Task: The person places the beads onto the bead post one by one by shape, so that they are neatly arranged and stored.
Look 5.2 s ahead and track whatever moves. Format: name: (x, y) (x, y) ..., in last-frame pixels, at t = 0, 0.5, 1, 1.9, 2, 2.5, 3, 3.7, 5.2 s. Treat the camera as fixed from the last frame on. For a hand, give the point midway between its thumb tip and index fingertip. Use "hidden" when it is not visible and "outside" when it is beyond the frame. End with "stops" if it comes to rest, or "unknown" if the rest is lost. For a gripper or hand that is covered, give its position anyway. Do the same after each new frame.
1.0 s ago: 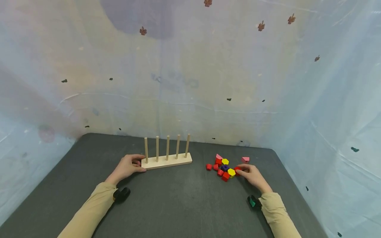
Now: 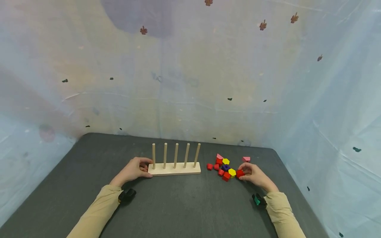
wooden five-peg base: (174, 168) (179, 169) (180, 169) (180, 169) (180, 170) (178, 170) (177, 171) (187, 170) (177, 170)
red hexagonal bead: (240, 174) (241, 161) (225, 143) (172, 136) (167, 137) (161, 142) (160, 144) (160, 159) (160, 168)
right hand: (237, 174) (237, 162) (222, 144) (169, 135) (165, 137) (159, 142) (157, 145) (157, 159) (170, 166)

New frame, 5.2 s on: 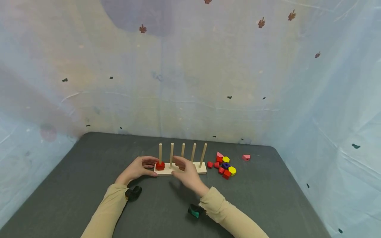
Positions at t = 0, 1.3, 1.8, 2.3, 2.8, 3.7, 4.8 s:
yellow hexagonal bead: (232, 171) (232, 171) (232, 171) (232, 170) (231, 172) (228, 158) (173, 139)
right hand: (170, 164) (232, 154) (232, 163) (230, 169) (228, 172) (225, 160) (170, 141)

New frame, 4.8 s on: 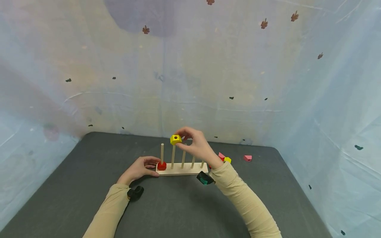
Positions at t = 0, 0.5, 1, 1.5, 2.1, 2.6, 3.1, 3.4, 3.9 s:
wooden five-peg base: (182, 169) (182, 169) (182, 169) (180, 170) (192, 169) (190, 169) (192, 169) (180, 168) (182, 169)
yellow hexagonal bead: (176, 139) (163, 142) (161, 142) (162, 142) (162, 154) (162, 161) stops
right hand: (173, 141) (160, 142) (158, 142) (158, 143) (161, 155) (161, 161) (164, 162) (170, 163) (195, 165)

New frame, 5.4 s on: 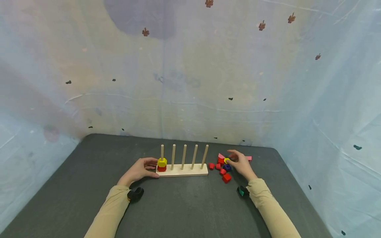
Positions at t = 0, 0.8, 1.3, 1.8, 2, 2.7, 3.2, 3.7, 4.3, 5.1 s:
wooden five-peg base: (182, 169) (182, 169) (182, 169) (182, 170) (182, 169) (182, 169) (182, 170) (182, 170) (181, 171) (190, 171)
yellow hexagonal bead: (227, 161) (227, 160) (226, 162) (229, 159) (230, 152) (203, 134) (176, 136) (164, 140) (162, 143) (162, 156)
right hand: (225, 156) (225, 161) (224, 162) (227, 159) (228, 152) (201, 134) (174, 135) (162, 139) (159, 142) (161, 152)

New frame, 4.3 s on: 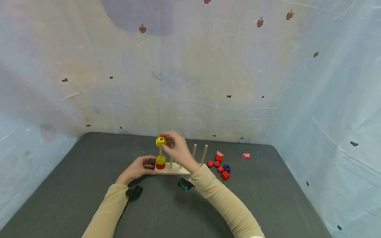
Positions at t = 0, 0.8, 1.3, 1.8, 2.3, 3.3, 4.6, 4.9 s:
wooden five-peg base: (180, 169) (188, 169) (189, 169) (179, 169) stops
yellow hexagonal bead: (161, 141) (160, 154) stops
red square bead: (225, 175) (225, 175) (225, 175) (225, 175) (225, 175) (225, 174) (226, 158) (220, 144)
right hand: (157, 141) (159, 150) (161, 154) (173, 164) (206, 168) (222, 175) (221, 157) (216, 144)

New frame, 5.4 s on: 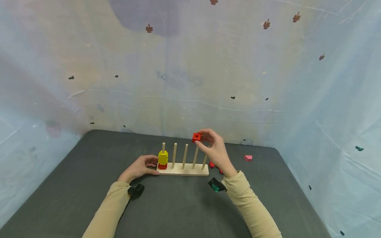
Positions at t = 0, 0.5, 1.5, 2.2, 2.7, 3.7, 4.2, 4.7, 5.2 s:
red square bead: (196, 138) (179, 140) (175, 147) (174, 160) (173, 166) stops
right hand: (194, 138) (177, 140) (174, 148) (172, 161) (172, 166) (181, 168) (204, 166) (227, 158) (229, 163)

